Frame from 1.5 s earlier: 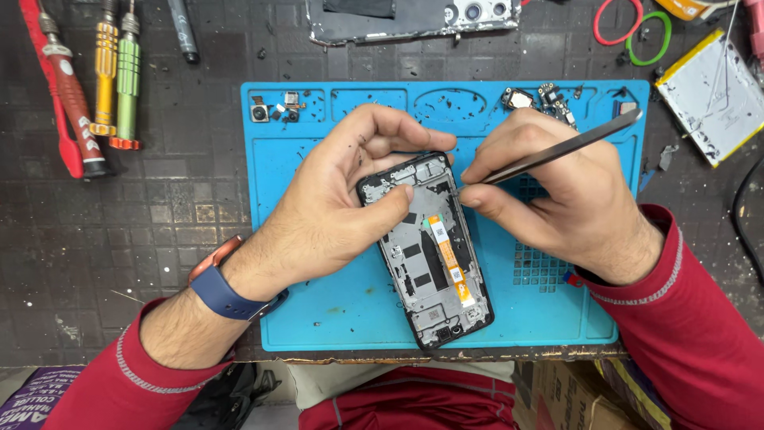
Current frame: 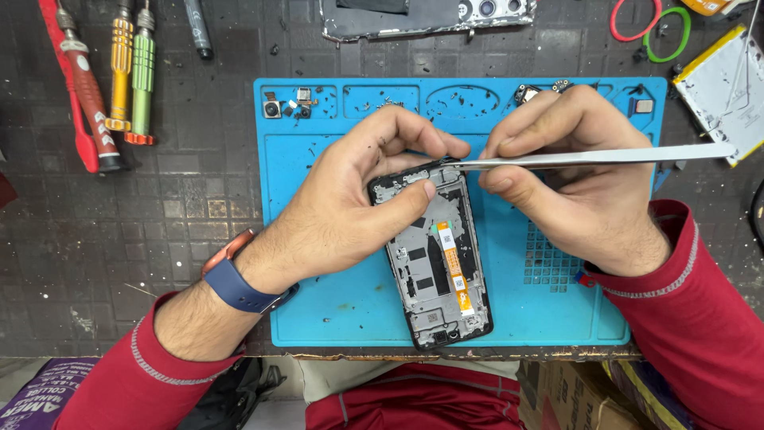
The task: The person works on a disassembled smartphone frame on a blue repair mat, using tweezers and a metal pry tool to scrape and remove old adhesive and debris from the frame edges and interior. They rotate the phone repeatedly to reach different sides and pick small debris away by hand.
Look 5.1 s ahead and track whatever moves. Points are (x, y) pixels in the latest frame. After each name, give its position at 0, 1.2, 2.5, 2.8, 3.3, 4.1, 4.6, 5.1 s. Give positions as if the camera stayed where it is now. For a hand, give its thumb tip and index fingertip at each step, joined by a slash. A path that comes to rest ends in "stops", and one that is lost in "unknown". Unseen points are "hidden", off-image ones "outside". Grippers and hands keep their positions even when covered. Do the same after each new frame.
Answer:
metal tweezers: (591, 156) (593, 157) (580, 156) (581, 159) (585, 150) (570, 149) (575, 139) (577, 140)
left hand: (428, 188)/(440, 153) (400, 137)/(437, 159) (428, 174)/(438, 163) (427, 173)/(433, 169) (408, 159)/(415, 170) (422, 175)/(426, 173) (407, 187)/(406, 175) (426, 173)/(435, 163)
right hand: (493, 173)/(521, 149) (500, 170)/(530, 143) (498, 176)/(524, 144) (497, 178)/(521, 147) (520, 168)/(539, 138) (511, 170)/(525, 140) (556, 144)/(558, 130) (554, 146)/(560, 130)

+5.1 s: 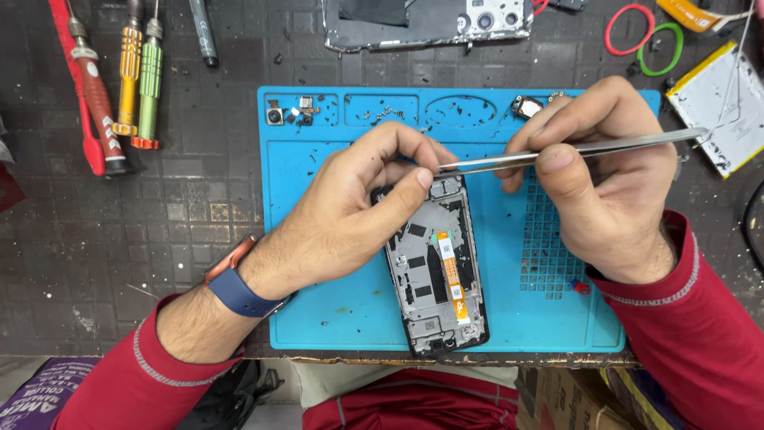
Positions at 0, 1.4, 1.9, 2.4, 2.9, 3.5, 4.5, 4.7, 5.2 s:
metal tweezers: (573, 149) (553, 154) (568, 143) (567, 139) (571, 139) (568, 145) (566, 167) stops
left hand: (426, 179)/(434, 170) (415, 179)/(414, 173) (401, 170)/(402, 172) (421, 179)/(431, 171) (428, 188)/(441, 176) (429, 184)/(440, 175) (420, 179)/(414, 176) (422, 182)/(423, 179) (423, 183)/(431, 177)
right hand: (551, 156)/(556, 139) (523, 162)/(541, 143) (549, 142)/(555, 144) (554, 142)/(562, 136) (562, 136)/(566, 138) (591, 117)/(531, 154) (575, 151)/(530, 170) (563, 156)/(530, 169) (567, 149)/(529, 166)

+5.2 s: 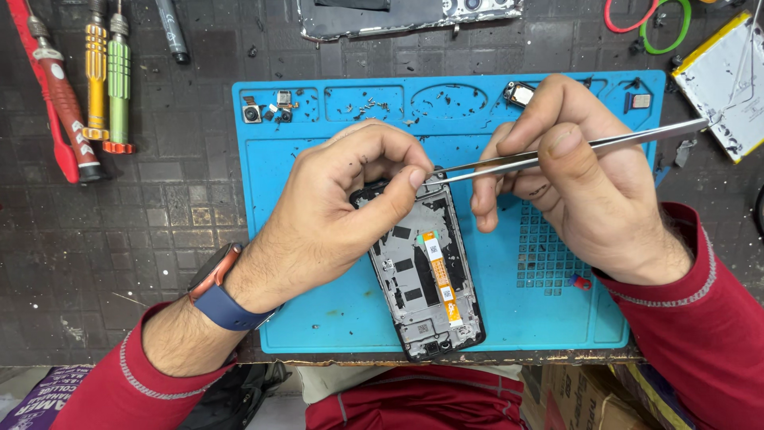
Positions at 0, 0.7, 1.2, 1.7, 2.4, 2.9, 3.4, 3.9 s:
metal tweezers: (566, 152) (562, 163) (561, 164) (559, 162) (580, 149) (585, 133) (597, 121) (625, 155)
left hand: (415, 178)/(424, 171) (413, 182)/(405, 173) (411, 169)/(413, 155) (415, 174)/(411, 156) (401, 156)/(395, 153) (392, 154)/(394, 172) (443, 207)/(409, 136) (427, 182)/(406, 135)
right hand: (565, 138)/(526, 156) (554, 156)/(526, 166) (525, 167)/(535, 155) (518, 162)/(531, 157) (545, 136)/(553, 145) (554, 118)/(551, 114) (550, 113)/(574, 87) (555, 146)/(590, 110)

